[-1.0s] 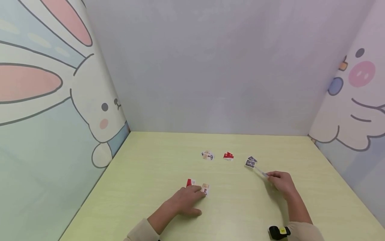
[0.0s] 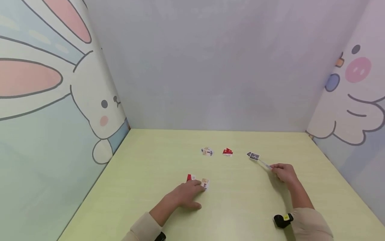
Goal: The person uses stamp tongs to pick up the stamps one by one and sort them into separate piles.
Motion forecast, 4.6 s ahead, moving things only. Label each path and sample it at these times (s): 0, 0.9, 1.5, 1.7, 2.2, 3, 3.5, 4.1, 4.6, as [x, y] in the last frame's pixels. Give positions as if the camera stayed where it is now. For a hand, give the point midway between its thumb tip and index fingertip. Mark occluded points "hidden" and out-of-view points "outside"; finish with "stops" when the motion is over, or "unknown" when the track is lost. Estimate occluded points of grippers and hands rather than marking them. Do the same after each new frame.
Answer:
metal stamp tongs: [266, 165] [266, 165] [266, 167] [263, 168] [256, 170] [246, 173] [240, 174] [233, 178] [225, 180]
right hand: [275, 171] [276, 172] [276, 175] [272, 176] [266, 178] [255, 180] [249, 180] [241, 182] [233, 185]

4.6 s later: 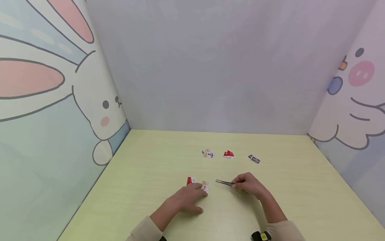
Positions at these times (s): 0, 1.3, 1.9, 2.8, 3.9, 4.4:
metal stamp tongs: [226, 183] [217, 183] [218, 185] [220, 184] [222, 172] [223, 168]
beige and white illustrated stamp: [205, 187] [205, 187] [205, 187] [206, 184] [209, 171] [211, 166]
left hand: [205, 207] [205, 207] [205, 206] [203, 204] [199, 200] [192, 201]
right hand: [234, 188] [224, 187] [225, 188] [228, 188] [230, 177] [231, 173]

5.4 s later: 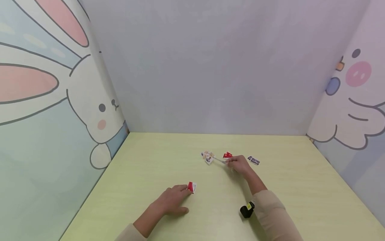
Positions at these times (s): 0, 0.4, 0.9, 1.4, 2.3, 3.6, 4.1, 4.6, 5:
metal stamp tongs: [220, 160] [220, 160] [221, 161] [221, 165] [218, 174] [208, 183] [205, 183] stops
right hand: [228, 165] [228, 165] [228, 167] [228, 170] [226, 178] [215, 186] [212, 186] stops

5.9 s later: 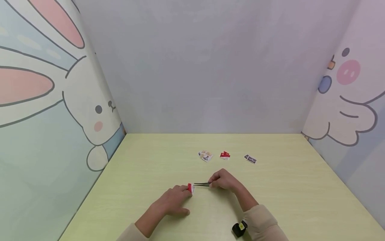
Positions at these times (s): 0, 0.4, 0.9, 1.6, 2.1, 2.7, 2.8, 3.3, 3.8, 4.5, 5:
metal stamp tongs: [203, 184] [203, 185] [205, 185] [203, 188] [206, 188] [214, 184] [217, 183] [227, 177] [235, 168] [236, 164] [237, 165]
red and white stamp: [191, 188] [191, 188] [191, 188] [190, 188] [193, 188] [202, 181] [204, 180] [215, 172] [224, 162] [226, 157] [225, 157]
left hand: [190, 208] [190, 209] [190, 209] [190, 209] [189, 208] [193, 201] [194, 200] [196, 194] [196, 188] [194, 185] [194, 185]
right hand: [209, 187] [210, 188] [211, 188] [208, 190] [212, 190] [222, 187] [224, 187] [236, 181] [243, 174] [242, 169] [245, 171]

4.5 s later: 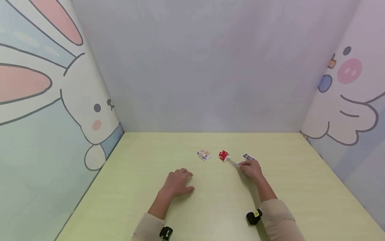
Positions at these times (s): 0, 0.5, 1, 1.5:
metal stamp tongs: [235, 163] [236, 164] [245, 169] [253, 175]
left hand: [192, 185] [192, 184] [183, 185] [178, 186]
right hand: [241, 169] [244, 171] [253, 177] [261, 184]

